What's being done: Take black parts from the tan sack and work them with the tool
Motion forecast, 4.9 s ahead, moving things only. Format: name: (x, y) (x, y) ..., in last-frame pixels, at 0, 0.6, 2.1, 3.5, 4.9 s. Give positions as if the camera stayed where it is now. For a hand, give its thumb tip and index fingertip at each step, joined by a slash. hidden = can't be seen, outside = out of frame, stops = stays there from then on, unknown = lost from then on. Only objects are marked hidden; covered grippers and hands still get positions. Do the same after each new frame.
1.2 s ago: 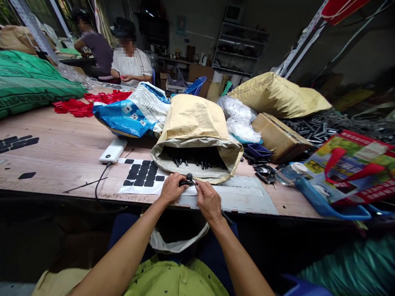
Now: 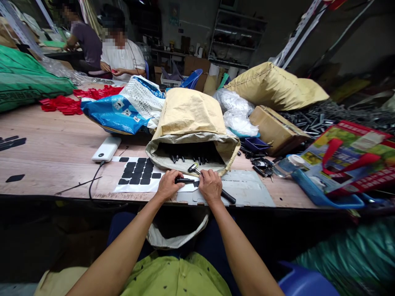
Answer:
small hammer with black handle: (212, 185) (212, 185) (212, 185) (213, 185) (206, 197)
left hand: (182, 183)/(183, 178) (183, 184)/(183, 178) (176, 224)/(178, 221) (187, 180)/(187, 177) (185, 182)/(187, 180)
right hand: (201, 176)/(201, 173) (201, 176)/(201, 173) (201, 176)/(202, 174) (201, 176)/(202, 174) (197, 186)/(193, 183)

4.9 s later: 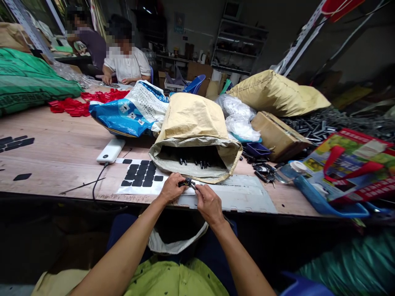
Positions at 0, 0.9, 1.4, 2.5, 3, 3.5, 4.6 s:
small hammer with black handle: (207, 201) (213, 188) stops
black plastic tube part: (184, 183) (184, 184) (185, 184) (189, 205) hidden hidden hidden
black plastic tube part: hidden hidden hidden hidden hidden (180, 158) (185, 185)
left hand: (187, 186)/(189, 183) (183, 187)/(186, 182) (185, 186)/(186, 182) (191, 207)/(192, 206) (172, 230)/(171, 230) (182, 157)/(180, 160) (185, 187)/(185, 184)
right hand: (199, 190)/(195, 186) (203, 178)/(203, 175) stops

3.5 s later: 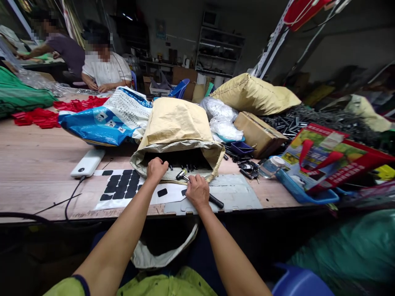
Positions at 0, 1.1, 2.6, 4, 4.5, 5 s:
black plastic tube part: (165, 164) (171, 191) (170, 190) (171, 193) (172, 192) hidden
left hand: (167, 162)/(165, 165) (171, 193)/(171, 189) (168, 194)/(169, 189) (169, 196)/(169, 191) (171, 194)/(172, 191) (160, 236)/(160, 238)

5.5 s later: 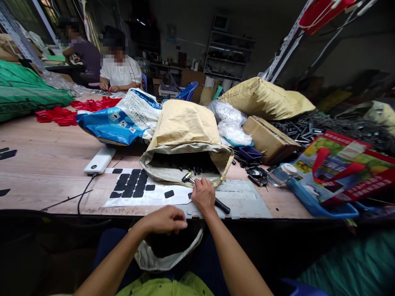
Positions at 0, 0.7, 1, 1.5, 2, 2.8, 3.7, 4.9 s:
small hammer with black handle: (206, 194) (206, 194) (206, 194) (207, 195) (205, 208) (207, 197) stops
black plastic tube part: hidden (169, 161) (177, 191) (177, 193) (177, 194) (176, 192) (175, 193) hidden
left hand: (185, 223)/(185, 227) (173, 162)/(169, 162) (180, 192)/(179, 190) (178, 195)/(179, 191) (179, 195)/(180, 191) (176, 195)/(177, 191) (176, 196)/(176, 191) (163, 240)/(161, 243)
right hand: (195, 185)/(196, 184) (195, 186)/(196, 183) (195, 185)/(195, 182) (197, 184)/(194, 180) (198, 196)/(193, 187) (199, 186)/(195, 181) stops

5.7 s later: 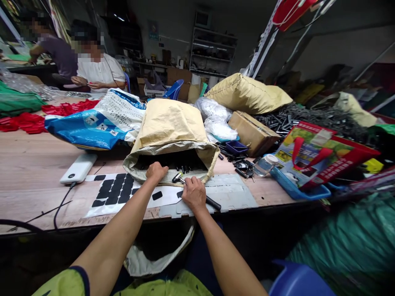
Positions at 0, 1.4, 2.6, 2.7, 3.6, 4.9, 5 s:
small hammer with black handle: (196, 192) (192, 203) (194, 191) stops
black plastic tube part: hidden (167, 192) (166, 191) (167, 190) (169, 191) (166, 195) (169, 210)
left hand: (167, 168)/(162, 169) (168, 194)/(168, 190) (168, 191)/(169, 190) (168, 190)/(169, 190) (167, 190)/(169, 193) (167, 196)/(167, 193) (167, 213)/(169, 210)
right hand: (185, 185)/(185, 183) (185, 193)/(179, 186) (183, 185)/(181, 180) (181, 188)/(178, 181) (175, 194)/(173, 194) (181, 185)/(181, 180) (181, 185)/(181, 180)

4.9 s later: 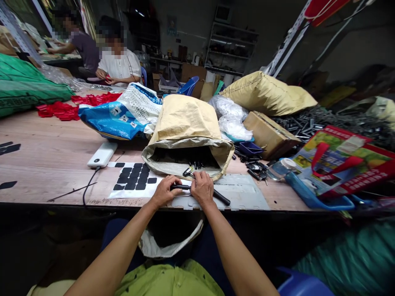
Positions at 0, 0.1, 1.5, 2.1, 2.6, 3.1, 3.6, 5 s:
small hammer with black handle: (207, 187) (207, 187) (207, 187) (207, 187) (204, 199) (201, 197) (206, 186) (204, 186)
black plastic tube part: (180, 187) (183, 201) hidden hidden hidden hidden hidden hidden
black plastic tube part: hidden hidden (164, 156) (177, 185) (177, 184) (177, 184) (177, 184) (177, 192)
left hand: (181, 189)/(181, 186) (181, 204)/(183, 201) (168, 157)/(165, 156) (180, 187)/(178, 183) (180, 186)/(180, 182) (179, 187)/(179, 183) (177, 186)/(179, 183) (175, 195)/(177, 191)
right hand: (195, 180)/(194, 175) (194, 180)/(194, 175) (195, 180)/(195, 177) (197, 177)/(196, 176) (197, 189)/(191, 181) (192, 186)/(187, 179) (196, 176)/(193, 172) (195, 178)/(193, 173)

